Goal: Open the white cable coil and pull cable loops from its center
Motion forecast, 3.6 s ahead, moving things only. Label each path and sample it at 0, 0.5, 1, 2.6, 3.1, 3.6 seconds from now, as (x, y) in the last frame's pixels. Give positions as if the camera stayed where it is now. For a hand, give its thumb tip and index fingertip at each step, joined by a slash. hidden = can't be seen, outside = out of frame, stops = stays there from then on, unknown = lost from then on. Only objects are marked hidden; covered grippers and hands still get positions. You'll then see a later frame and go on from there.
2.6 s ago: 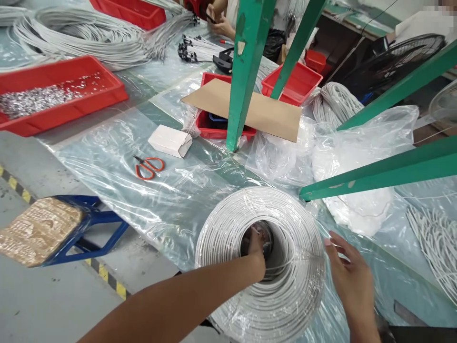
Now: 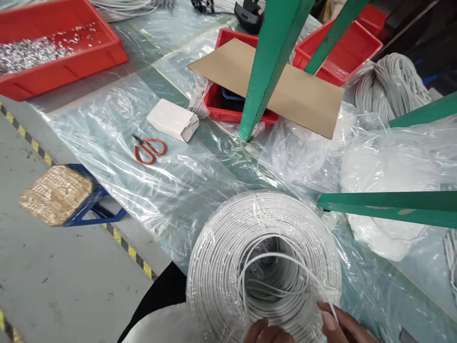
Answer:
white cable coil: hidden (268, 270) (279, 271) hidden hidden (282, 283)

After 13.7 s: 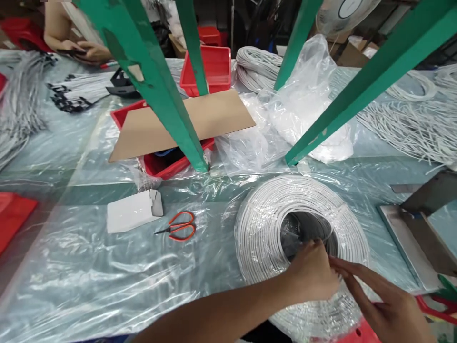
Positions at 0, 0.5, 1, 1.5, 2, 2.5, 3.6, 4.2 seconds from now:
white cable coil: (303, 252) (307, 252) (307, 250) (307, 249) (305, 246) (303, 243) (299, 237) (300, 234)
left hand: (329, 272)/(326, 246) (314, 240)/(318, 235) (319, 245)/(320, 236) (343, 286)/(331, 267) (343, 284)/(326, 267) (322, 275)/(315, 263) (298, 264)/(293, 265) (311, 275)/(294, 260)
right hand: (347, 275)/(332, 261) (329, 220)/(342, 206) (326, 228)/(346, 202) (335, 228)/(345, 202) (335, 230)/(346, 203) (340, 230)/(348, 206) (307, 253)/(302, 263) (335, 212)/(329, 222)

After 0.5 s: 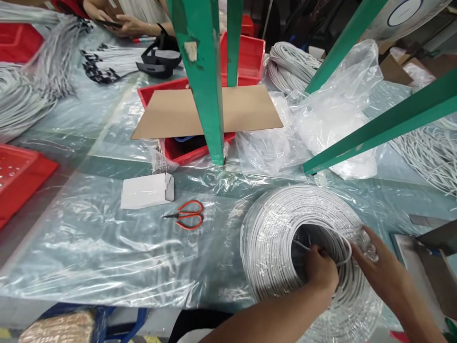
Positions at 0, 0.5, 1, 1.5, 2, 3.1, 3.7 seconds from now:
white cable coil: (313, 265) (313, 263) (314, 262) (312, 259) (312, 256) (310, 249) (314, 246)
left hand: (323, 254)/(327, 250) (328, 261)/(329, 252) (352, 309)/(338, 286) (351, 307)/(332, 285) (329, 293)/(323, 279) (310, 278)/(302, 276) (320, 290)/(301, 271)
right hand: (345, 238)/(358, 226) (338, 246)/(363, 223) (349, 248)/(362, 223) (348, 250)/(363, 224) (356, 251)/(365, 228) (315, 266)/(307, 276) (359, 233)/(347, 241)

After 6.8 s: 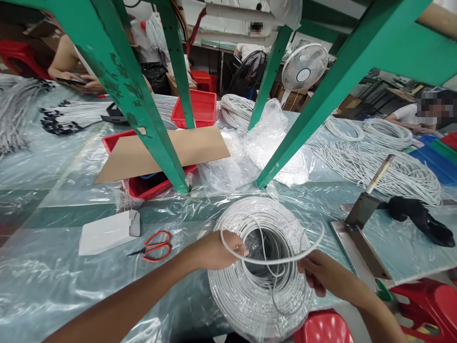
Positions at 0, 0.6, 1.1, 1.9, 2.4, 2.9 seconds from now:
white cable coil: (261, 265) (263, 266) (271, 262) (273, 262) (270, 261) (268, 260)
right hand: (297, 256)/(302, 274) (261, 228)/(262, 243) (264, 207)/(251, 206) (309, 277)/(297, 263) (284, 257)/(274, 250) (267, 251)/(271, 246)

